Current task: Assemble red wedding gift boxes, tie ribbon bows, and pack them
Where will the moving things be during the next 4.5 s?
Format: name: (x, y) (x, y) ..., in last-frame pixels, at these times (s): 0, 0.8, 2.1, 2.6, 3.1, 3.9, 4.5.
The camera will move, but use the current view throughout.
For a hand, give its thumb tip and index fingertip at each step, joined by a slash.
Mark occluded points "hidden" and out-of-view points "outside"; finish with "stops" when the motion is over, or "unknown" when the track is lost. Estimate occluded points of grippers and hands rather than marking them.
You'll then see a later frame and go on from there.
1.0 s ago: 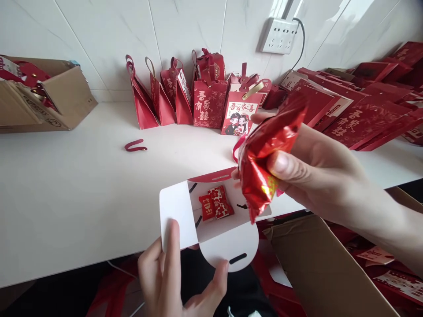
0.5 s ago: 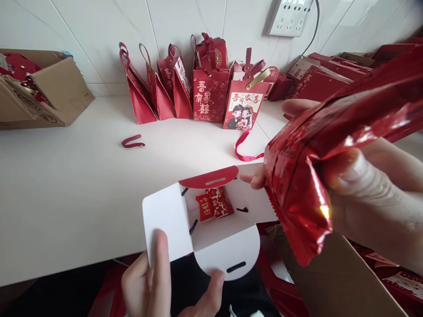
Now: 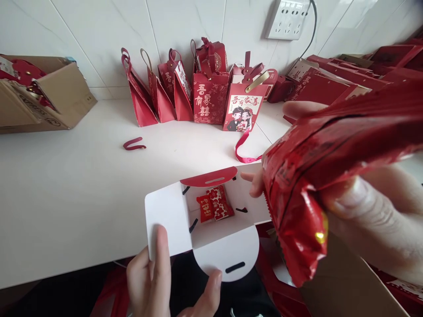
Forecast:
red gift box with rounded flaps: (215, 217) (205, 212) (198, 207) (202, 209) (216, 208) (213, 200) (213, 199)
shiny red snack packet: hidden (201, 213) hidden hidden hidden hidden (215, 208)
long red satin ribbon: hidden hidden hidden hidden (296, 196) outside (205, 309)
left hand: (209, 269)/(156, 231) (202, 248)/(159, 214) (183, 179)/(166, 150) (195, 225)/(195, 201) outside/(285, 305) (215, 223)/(183, 189) (203, 209)/(189, 190)

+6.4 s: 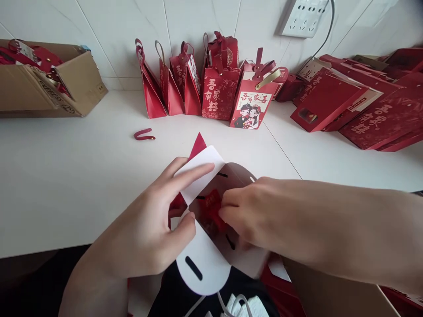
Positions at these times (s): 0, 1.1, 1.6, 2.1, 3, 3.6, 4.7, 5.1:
red gift box with rounded flaps: (215, 225) hidden (210, 219) (214, 208) (210, 206) (208, 208) stops
long red satin ribbon: (198, 146) hidden (198, 152) (164, 169) (191, 173) (153, 219) (144, 228) (151, 223)

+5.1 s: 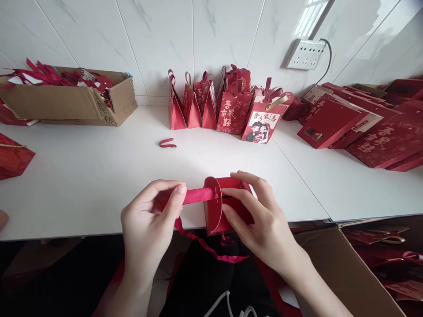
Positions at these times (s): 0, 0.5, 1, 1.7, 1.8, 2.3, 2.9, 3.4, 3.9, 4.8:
red gift box with rounded flaps: (225, 205) (229, 207) (237, 207) (244, 207) (244, 207) (243, 207) (246, 207) (255, 229) stops
long red satin ribbon: (181, 213) (204, 221) (215, 206) (220, 231) (220, 230) (219, 230) (218, 230) (218, 206) (229, 194) (229, 188)
left hand: (183, 185)/(182, 189) (201, 167)/(200, 156) (234, 162)/(230, 180) (245, 178)/(240, 192) (245, 177)/(240, 191) (242, 178)/(237, 192) (248, 177)/(243, 191) (203, 177)/(204, 178) (211, 212)/(198, 229) (150, 208)/(128, 220)
right hand: (228, 205)/(223, 192) (256, 187)/(252, 188) (242, 204)/(260, 181) (260, 195)/(259, 192) (260, 195)/(258, 194) (258, 196)/(259, 194) (273, 192)/(264, 187) (274, 170)/(265, 188) (282, 156)/(275, 173) (324, 140)/(321, 150)

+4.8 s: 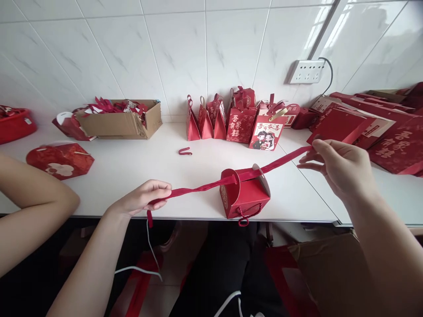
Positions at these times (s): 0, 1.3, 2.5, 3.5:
long red satin ribbon: (231, 180) (243, 172) (248, 131) (238, 133)
left hand: (174, 192)/(158, 201) (228, 117)/(231, 101) (282, 84)/(267, 92) (259, 95)/(247, 111)
right hand: (313, 142)/(310, 150) (320, 60)/(300, 74) (286, 40)/(290, 37) (260, 153)/(251, 157)

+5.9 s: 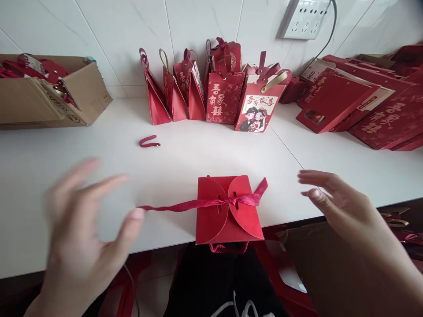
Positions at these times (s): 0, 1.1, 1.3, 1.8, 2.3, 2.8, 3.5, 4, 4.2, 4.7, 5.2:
long red satin ribbon: (218, 203) (223, 212) (225, 211) (225, 215) (225, 213) (215, 204) (205, 195) (208, 191) (210, 189) (213, 183) (213, 185)
right hand: (301, 191)/(292, 183) (257, 205)/(267, 218) (257, 205)/(269, 220) (257, 203)/(267, 218) (262, 197)/(272, 213) (239, 200)/(232, 207) (234, 185)/(217, 189) (228, 190)/(223, 185) (227, 192)/(217, 189) (222, 196)/(227, 191) (225, 191)/(238, 190)

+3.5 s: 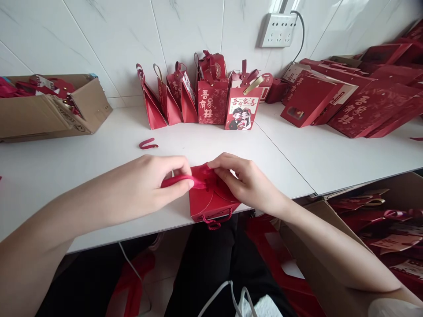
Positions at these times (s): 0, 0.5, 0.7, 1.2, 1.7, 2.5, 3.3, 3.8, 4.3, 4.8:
long red satin ribbon: (197, 182) (200, 179) (201, 176) (204, 172) (204, 174) (206, 178) (207, 177) (211, 183) (213, 186) (214, 189)
right hand: (217, 168)/(204, 173) (213, 173)/(208, 168) (213, 175)/(204, 172) (207, 176)/(211, 172) (209, 172)/(220, 171) (215, 174)/(216, 176) (219, 180)/(214, 183) (244, 175)/(227, 182) (227, 163)/(226, 174) (207, 177)/(212, 181)

